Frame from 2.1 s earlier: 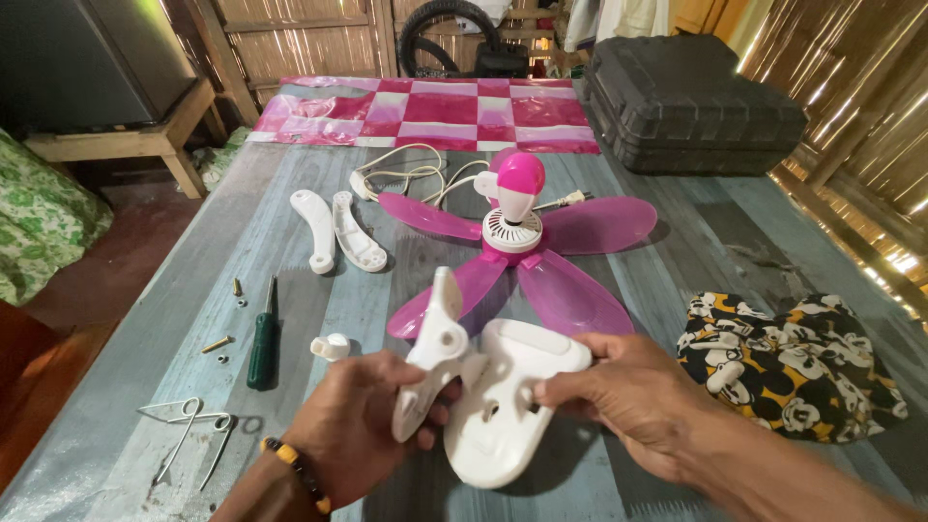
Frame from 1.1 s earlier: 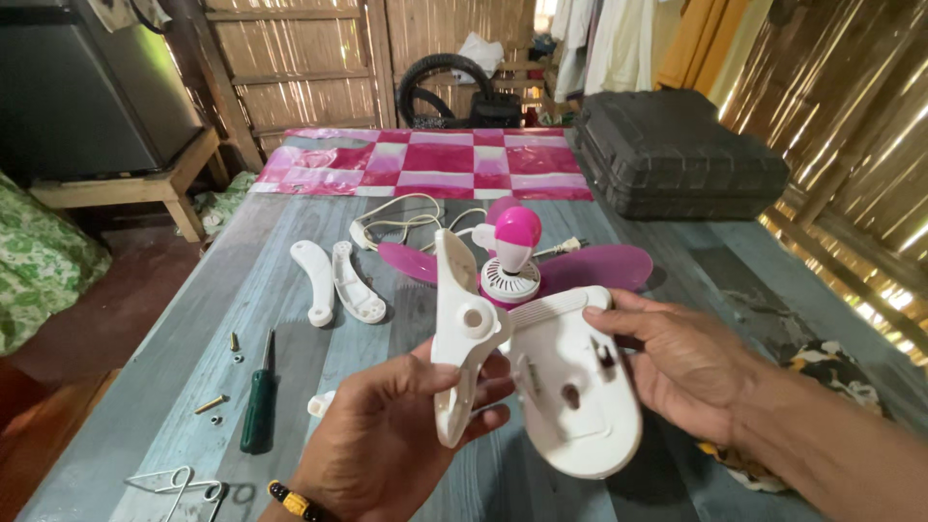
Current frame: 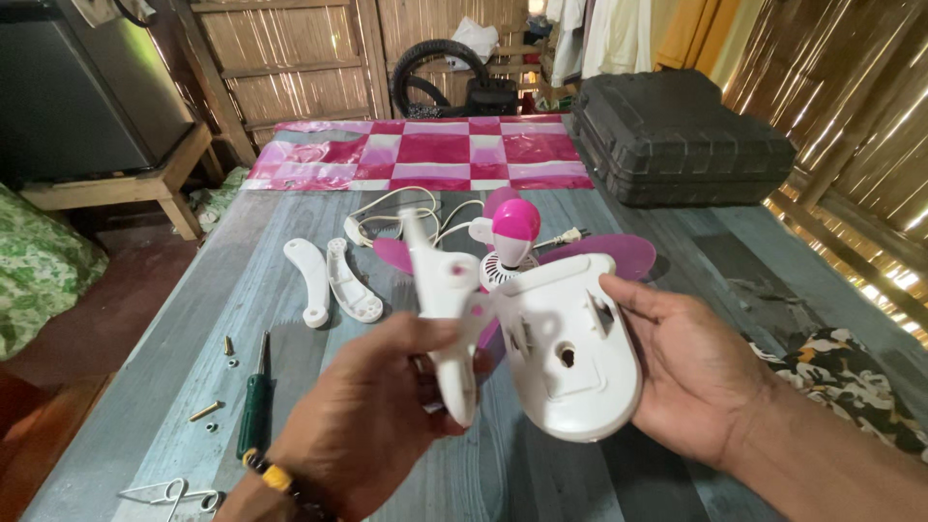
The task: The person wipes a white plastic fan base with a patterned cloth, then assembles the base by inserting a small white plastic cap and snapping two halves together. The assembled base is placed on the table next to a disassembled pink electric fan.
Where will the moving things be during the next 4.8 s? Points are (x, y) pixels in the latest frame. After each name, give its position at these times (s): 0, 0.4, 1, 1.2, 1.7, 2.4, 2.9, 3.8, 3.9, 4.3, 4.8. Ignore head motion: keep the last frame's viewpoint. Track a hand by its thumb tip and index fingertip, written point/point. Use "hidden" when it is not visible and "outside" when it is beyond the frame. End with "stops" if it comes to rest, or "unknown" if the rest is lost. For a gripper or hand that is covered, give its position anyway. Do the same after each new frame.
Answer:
white clamp upper half with heart-shaped hole: (447, 312) (492, 328) (511, 324) (516, 334) (485, 368) (470, 366) (498, 356) (516, 342) (515, 340) (523, 342) (525, 357)
white oval clamp base plate: (567, 349) (571, 342) (590, 343) (594, 342) (597, 331) (599, 320) (612, 321) (613, 334) (614, 334) (624, 334) (619, 345)
left hand: (440, 323)/(480, 325) (521, 346)/(505, 383) (538, 327)/(536, 382) (550, 343)/(537, 382) (468, 366)/(530, 347) (440, 373)/(519, 342) (490, 375)/(543, 350) (552, 347)/(576, 358) (543, 350)/(568, 353) (542, 333)/(567, 350) (546, 344)/(580, 397)
right hand: (606, 276)/(552, 285) (589, 263)/(531, 273) (593, 262)/(544, 278) (592, 268)/(546, 284) (599, 261)/(543, 270) (621, 249)/(552, 254) (616, 263)/(556, 265) (592, 289)/(540, 282) (591, 287)/(539, 281) (612, 261)/(543, 281) (597, 286)/(543, 309)

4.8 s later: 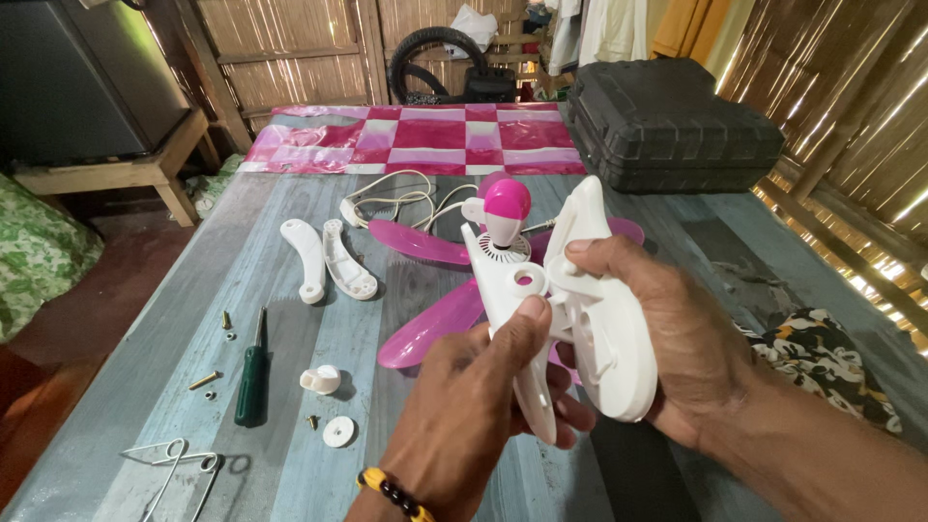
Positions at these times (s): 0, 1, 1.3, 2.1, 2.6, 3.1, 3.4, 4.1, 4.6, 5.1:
white clamp upper half with heart-shaped hole: (513, 319) (514, 355) (505, 363) (488, 411) (488, 432) (490, 428) (491, 422) (476, 397) (465, 424) (430, 447)
white oval clamp base plate: (603, 307) (587, 376) (583, 379) (568, 432) (569, 447) (561, 442) (563, 442) (535, 419) (529, 396) (502, 418)
left hand: (532, 304)/(566, 359) (537, 369)/(499, 360) (518, 385)/(505, 383) (524, 432)/(521, 384) (511, 461)/(503, 404) (507, 457)/(503, 405) (512, 459)/(504, 389) (485, 414)/(437, 354) (489, 427)/(466, 392) (451, 485)/(455, 388)
right hand: (583, 249)/(532, 276) (569, 320)/(556, 332) (565, 329)/(554, 338) (548, 385)/(542, 387) (548, 405)/(539, 386) (535, 403)/(537, 375) (540, 403)/(541, 374) (519, 359)/(497, 352) (523, 367)/(486, 360) (492, 443)/(455, 384)

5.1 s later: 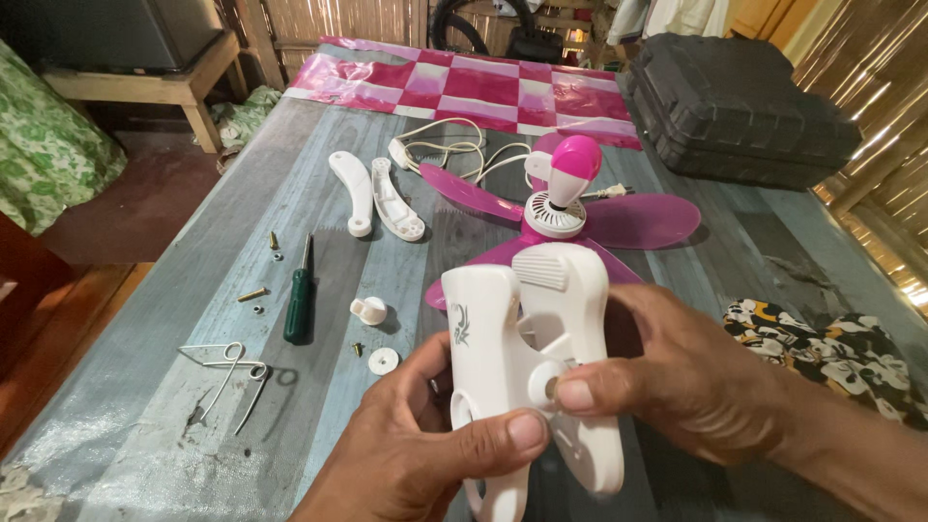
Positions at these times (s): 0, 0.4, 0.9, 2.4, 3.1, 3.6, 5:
white clamp upper half with heart-shaped hole: (490, 384) (492, 385) (506, 392) (527, 323) (533, 269) (540, 303) (512, 319)
white oval clamp base plate: (573, 365) (584, 368) (608, 371) (646, 314) (667, 262) (635, 304) (629, 309)
left hand: (525, 420)/(510, 334) (522, 441)/(516, 334) (482, 415)/(497, 317) (585, 434)/(543, 290) (590, 401)/(579, 265) (574, 411)/(554, 238) (584, 419)/(553, 249)
right hand: (577, 384)/(514, 329) (585, 408)/(524, 344) (619, 397)/(553, 308) (630, 430)/(563, 271) (625, 413)/(588, 284) (581, 432)/(571, 246) (582, 389)/(547, 284)

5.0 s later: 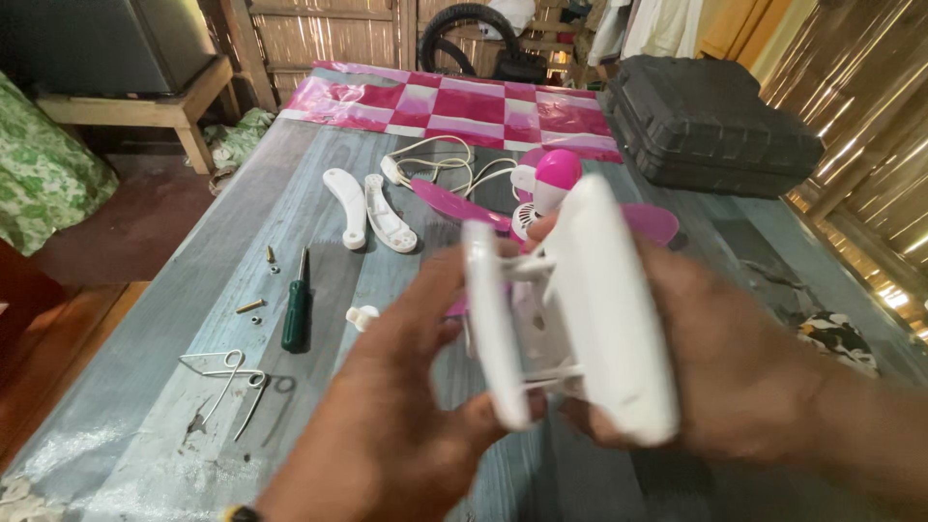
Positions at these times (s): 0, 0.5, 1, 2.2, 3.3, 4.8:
white clamp upper half with heart-shaped hole: (493, 322) (483, 401) (421, 363) (477, 345) (546, 336) (484, 325)
white oval clamp base plate: (602, 312) (554, 405) (513, 350) (556, 354) (559, 431) (463, 400)
left hand: (559, 410)/(530, 258) (529, 403)/(496, 366) (457, 427)/(430, 312) (492, 415)/(457, 283) (522, 335)/(485, 323) (333, 368)/(330, 370)
right hand: (560, 386)/(528, 291) (555, 425)/(502, 358) (529, 451)/(501, 328) (549, 391)/(518, 365) (543, 370)/(518, 335) (491, 310)/(473, 320)

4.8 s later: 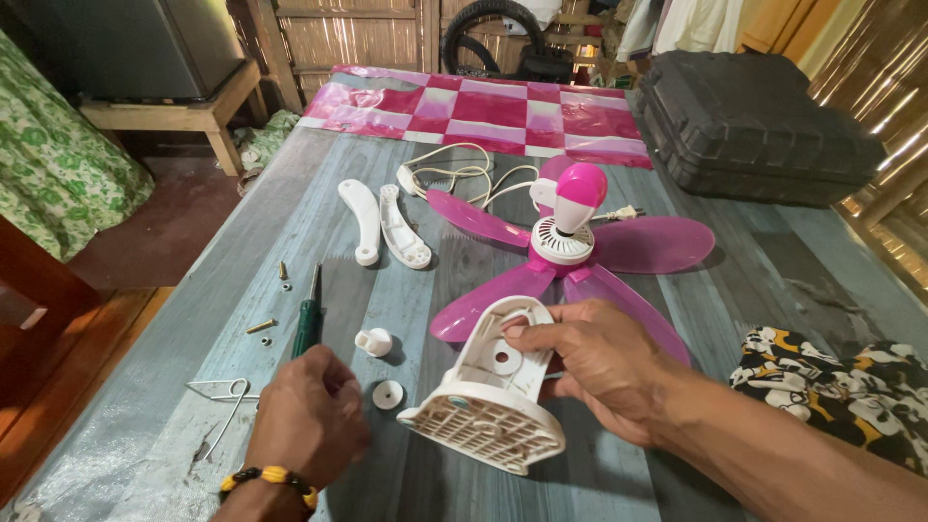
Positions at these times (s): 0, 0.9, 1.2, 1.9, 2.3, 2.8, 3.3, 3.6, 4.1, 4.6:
white clamp upper half with heart-shaped hole: (506, 345) (504, 371) (521, 401) (530, 406) (533, 400) (532, 402) (528, 404) (536, 400) (528, 400) (530, 407)
white oval clamp base plate: (483, 425) (520, 440) (524, 466) (528, 469) (529, 463) (530, 464) (527, 465) (532, 463) (534, 453) (531, 464)
small round white plastic cap: (387, 393) (426, 349) (457, 363) (532, 395) hidden hidden hidden hidden hidden hidden
left hand: (350, 383)/(347, 385) (416, 358)/(419, 382) (474, 375)/(474, 369) (467, 424)/(531, 407) (477, 393)/(496, 374) (482, 390)/(505, 374) (420, 303)/(447, 333) (512, 366)/(501, 371) (514, 398)/(493, 384) (521, 414)/(501, 400)
right hand: (513, 330)/(494, 338) (535, 377)/(522, 359) (550, 417)/(569, 397) (535, 429)/(559, 383) (554, 420)/(542, 382) (551, 426)/(544, 387) (546, 428)/(545, 391) (547, 419)/(537, 385) (548, 407)/(551, 391) (552, 425)/(556, 409)

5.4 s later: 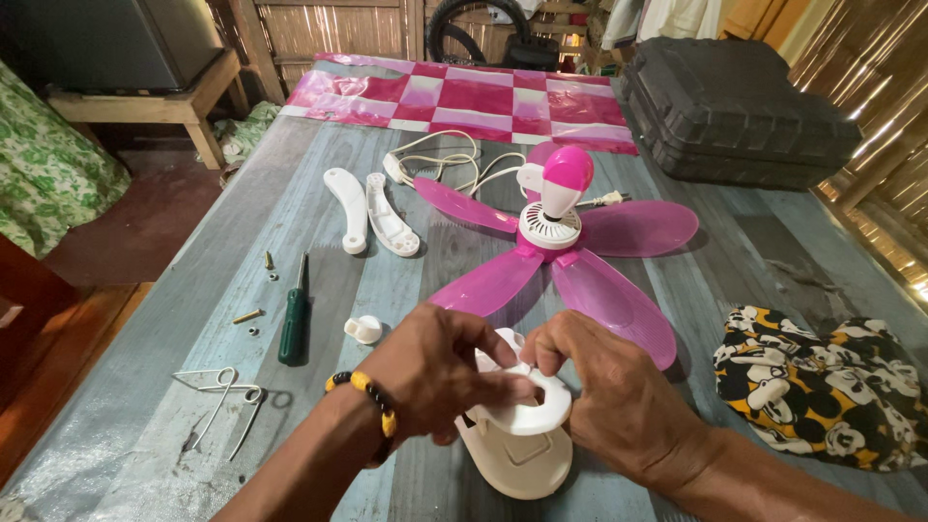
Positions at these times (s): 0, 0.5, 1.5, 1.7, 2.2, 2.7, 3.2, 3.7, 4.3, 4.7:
white clamp upper half with heart-shaped hole: (519, 384) (518, 398) (515, 395) (520, 396) (508, 387) (503, 384) (498, 373) (501, 308) (509, 293) (528, 273)
white oval clamp base plate: (518, 444) (510, 451) (509, 449) (514, 449) (505, 442) (507, 439) (500, 429) (484, 374) (467, 360) (479, 358)
left hand: (528, 386)/(506, 383) (522, 409)/(499, 394) (502, 356)/(495, 354) (504, 387)/(503, 382) (455, 368)/(462, 374) (427, 399)/(439, 410) (394, 402)/(409, 400) (381, 354)/(392, 378) (448, 249)/(448, 242) (421, 260)/(424, 260)
right hand: (536, 391)/(552, 365) (531, 405)/(535, 373) (526, 405)/(523, 354) (523, 407)/(520, 353) (524, 410)/(512, 368) (520, 408)/(524, 367) (533, 401)/(511, 358) (522, 312)/(511, 296) (512, 292)/(500, 307) (529, 308)/(515, 319)

